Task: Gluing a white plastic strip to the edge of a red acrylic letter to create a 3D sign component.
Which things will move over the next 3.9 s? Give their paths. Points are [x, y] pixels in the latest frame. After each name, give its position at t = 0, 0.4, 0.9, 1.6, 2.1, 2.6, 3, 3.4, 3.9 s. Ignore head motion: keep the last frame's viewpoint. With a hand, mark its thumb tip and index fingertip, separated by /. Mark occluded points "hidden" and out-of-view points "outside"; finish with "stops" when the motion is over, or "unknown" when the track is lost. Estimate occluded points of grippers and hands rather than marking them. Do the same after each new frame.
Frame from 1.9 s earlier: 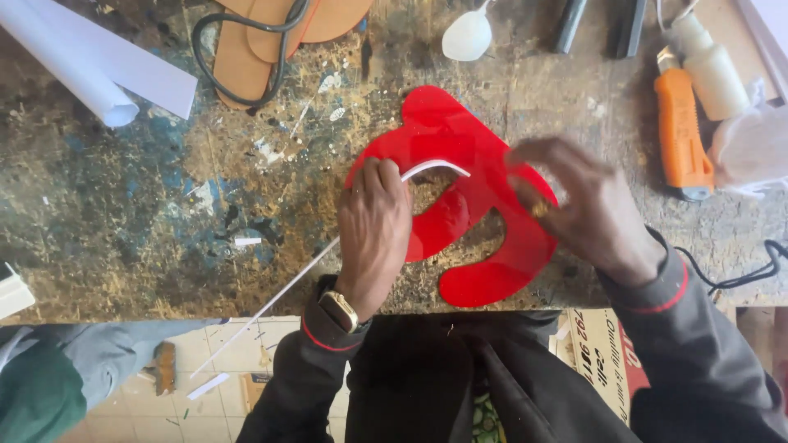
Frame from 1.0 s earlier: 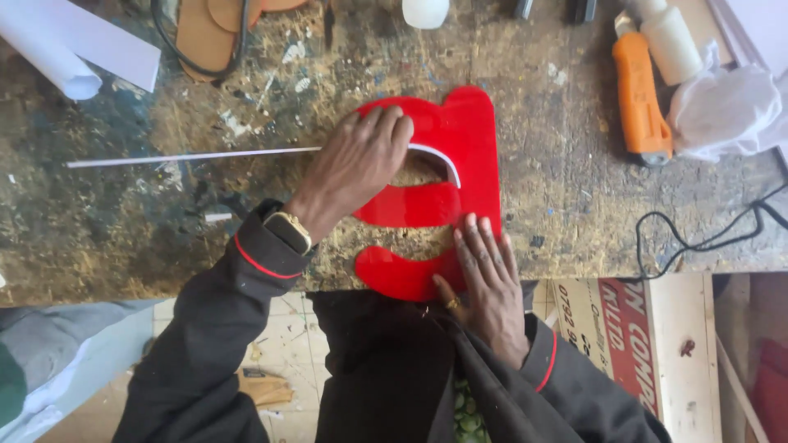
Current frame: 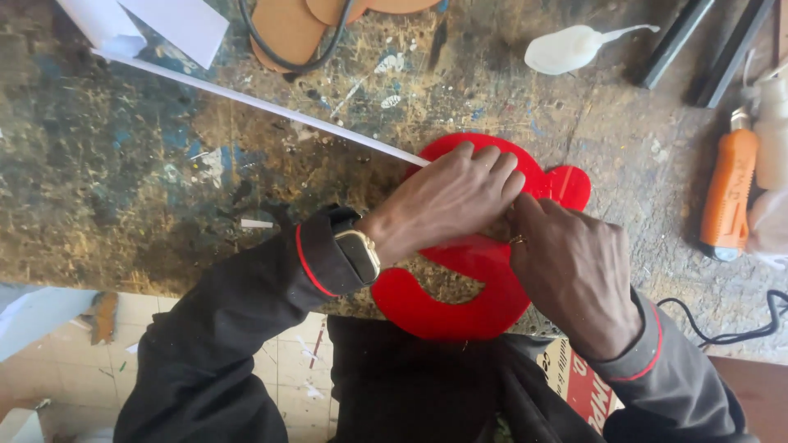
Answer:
long white plastic strip: [339, 130] [340, 136] [336, 177] [352, 210] [333, 183] [339, 193] [347, 192] [349, 191] [354, 195]
left hand: [495, 176]/[485, 190] [457, 176]/[456, 163] [430, 173]/[435, 163] [445, 184]/[446, 177] [471, 172]/[466, 173] [461, 165]/[454, 193] [465, 174]/[463, 171] [463, 172]/[462, 169] [458, 175]/[462, 167]
right hand: [537, 233]/[533, 234] [544, 242]/[534, 238] [518, 221]/[538, 236] [519, 219]/[541, 240] [512, 208]/[545, 243] [519, 205]/[547, 242] [504, 229]/[543, 238] [545, 231]/[520, 209] [524, 233]/[515, 202]

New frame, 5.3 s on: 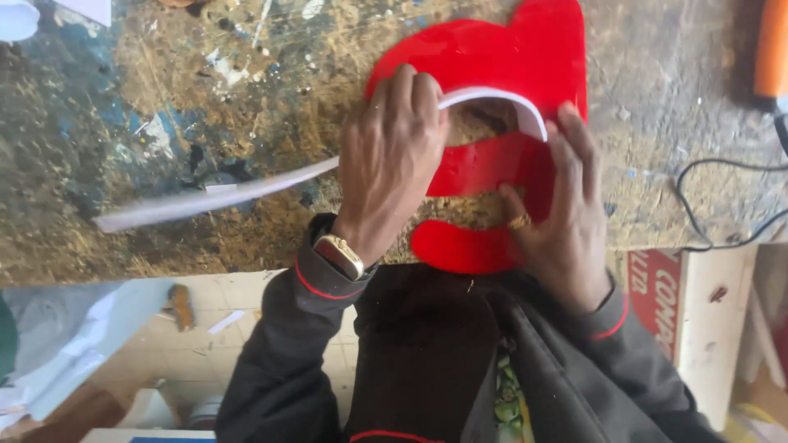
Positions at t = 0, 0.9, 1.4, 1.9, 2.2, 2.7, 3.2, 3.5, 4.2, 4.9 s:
red acrylic letter: [486, 154] [511, 125] [504, 130] stops
long white plastic strip: [332, 164] [387, 176] [393, 172] [396, 177] [391, 178] [382, 179] [387, 173] [368, 186] [354, 170] [360, 160]
right hand: [506, 183]/[553, 126] [555, 120]/[575, 55] [548, 126]/[558, 79] [540, 131]/[552, 81] [539, 135]/[548, 83] [530, 144]/[541, 94] [551, 142]/[540, 107] [585, 7]/outside outside outside

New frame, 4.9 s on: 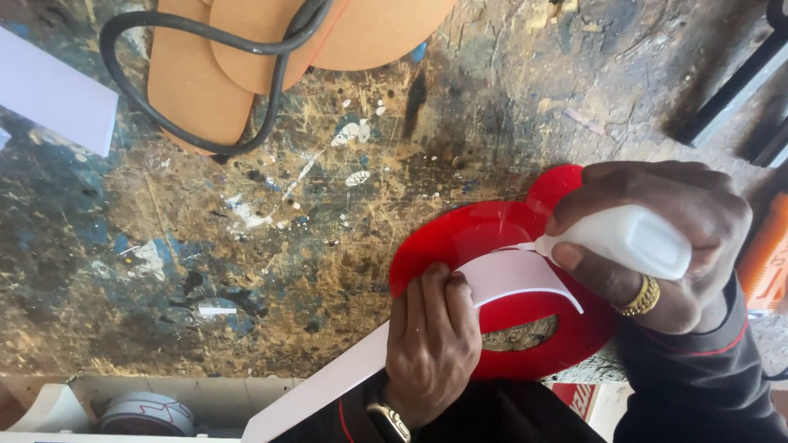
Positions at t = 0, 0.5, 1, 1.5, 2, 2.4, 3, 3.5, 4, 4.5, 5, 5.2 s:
long white plastic strip: [384, 345] [382, 346] [383, 346] [384, 350] [393, 358] [395, 357] [375, 362] [370, 358] [372, 350] stops
white glue bottle with thin nozzle: [622, 241] [617, 255] [604, 257] [661, 236] [575, 122] stops
white spray bottle: hidden hidden hidden hidden outside outside [670, 216] [672, 209] [720, 190] [675, 212] stops
left hand: [450, 275]/[457, 294] [453, 273]/[458, 294] [450, 272]/[457, 295] [455, 273]/[460, 299] [462, 272]/[446, 291] [471, 269]/[451, 290] [462, 279]/[450, 283] [454, 274]/[449, 288] [467, 266]/[446, 269] stops
right hand: [557, 252]/[552, 230] [555, 265]/[550, 252] [546, 258]/[540, 252] [591, 225]/[586, 209] [605, 195]/[707, 134] outside [583, 212]/[621, 207] [603, 211]/[653, 220] [685, 195]/[781, 172] [541, 416]/[558, 351] [547, 322]/[593, 270] [529, 283]/[548, 243]

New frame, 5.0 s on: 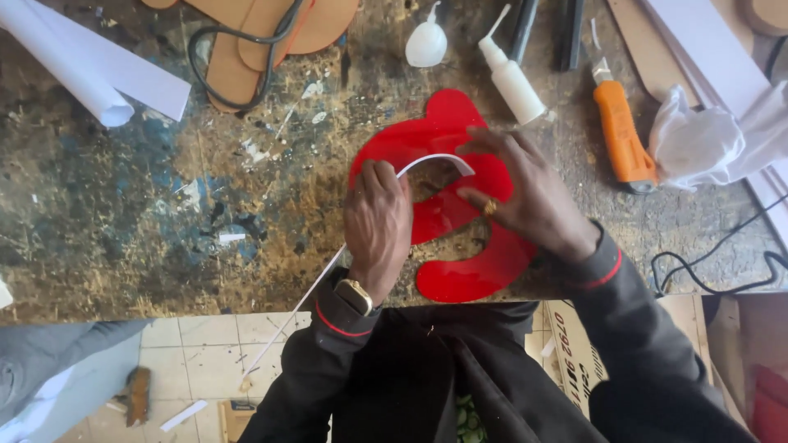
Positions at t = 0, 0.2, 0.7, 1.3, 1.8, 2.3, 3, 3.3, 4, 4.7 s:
long white plastic strip: [343, 249] [344, 249] [345, 247] [347, 248] [345, 245] [345, 242] [354, 230] [358, 231] stops
left hand: [401, 176]/[386, 178] [397, 172]/[386, 177] [396, 177]/[389, 176] [390, 173]/[389, 182] [384, 171]/[388, 184] [385, 171]/[388, 182] [392, 176]/[384, 179] stops
right hand: [463, 197]/[468, 133] [442, 168]/[435, 121] [445, 161]/[435, 143] [457, 160]/[443, 155] [470, 160]/[440, 153] [462, 156]/[440, 152] [473, 156]/[448, 155] [472, 154]/[450, 157] [471, 152]/[444, 152] [461, 148]/[440, 150]

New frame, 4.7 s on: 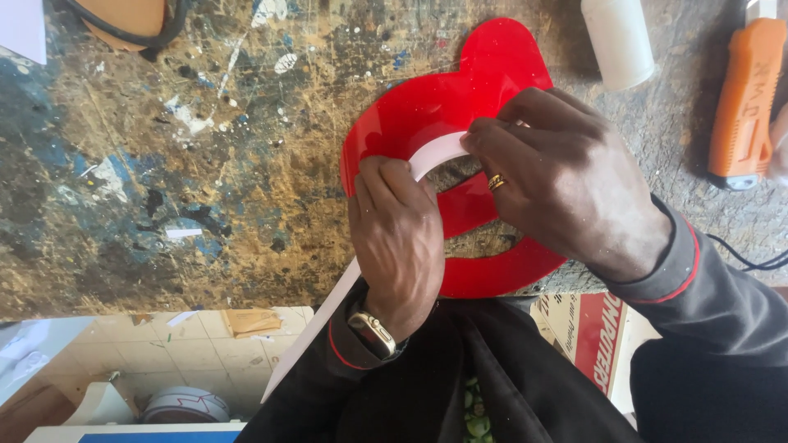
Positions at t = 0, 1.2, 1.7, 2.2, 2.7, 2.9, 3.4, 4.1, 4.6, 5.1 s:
red acrylic letter: [465, 187] [465, 187] [465, 187] [465, 187] [470, 210] [461, 217] [439, 215] [403, 202] [387, 191] [387, 191]
long white plastic strip: [367, 252] [364, 262] [361, 261] [364, 264] [333, 229] [315, 186] [309, 98] [310, 93] [340, 83] [321, 95]
left hand: [405, 160]/[396, 171] [396, 158]/[399, 172] [399, 155]/[400, 170] [403, 154]/[404, 171] [409, 138]/[408, 145] [426, 127]/[423, 137] [478, 113]/[470, 119] [491, 154]/[483, 149] [508, 176]/[513, 137] unknown
right hand: [511, 136]/[480, 139] [518, 141]/[476, 138] [527, 153]/[527, 126] [556, 177]/[555, 139] [482, 274]/[529, 217] [452, 300]/[493, 253] [447, 316]/[430, 295] [422, 323]/[423, 307] [491, 191]/[503, 184] [490, 191]/[485, 168]

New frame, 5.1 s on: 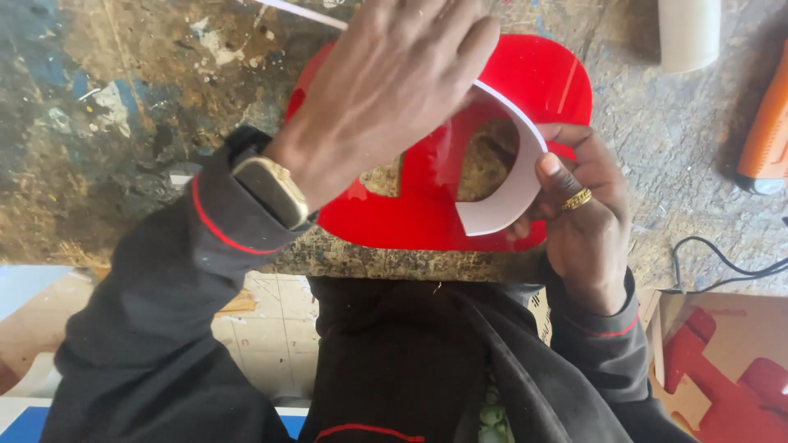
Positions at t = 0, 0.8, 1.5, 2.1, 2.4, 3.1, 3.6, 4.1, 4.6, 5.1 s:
long white plastic strip: [369, 34] [353, 147] [369, 169] [381, 183] [382, 180] [375, 182] [379, 192] [379, 186] [378, 183] [389, 178]
right hand: [544, 158]/[531, 139] [549, 162]/[536, 151] [547, 166]/[536, 157] [546, 165]/[535, 156] [549, 162]/[539, 155] [549, 162]/[537, 154] [549, 160]/[534, 151] [543, 160]/[539, 167] [546, 159]/[536, 163] [544, 163]/[531, 152]

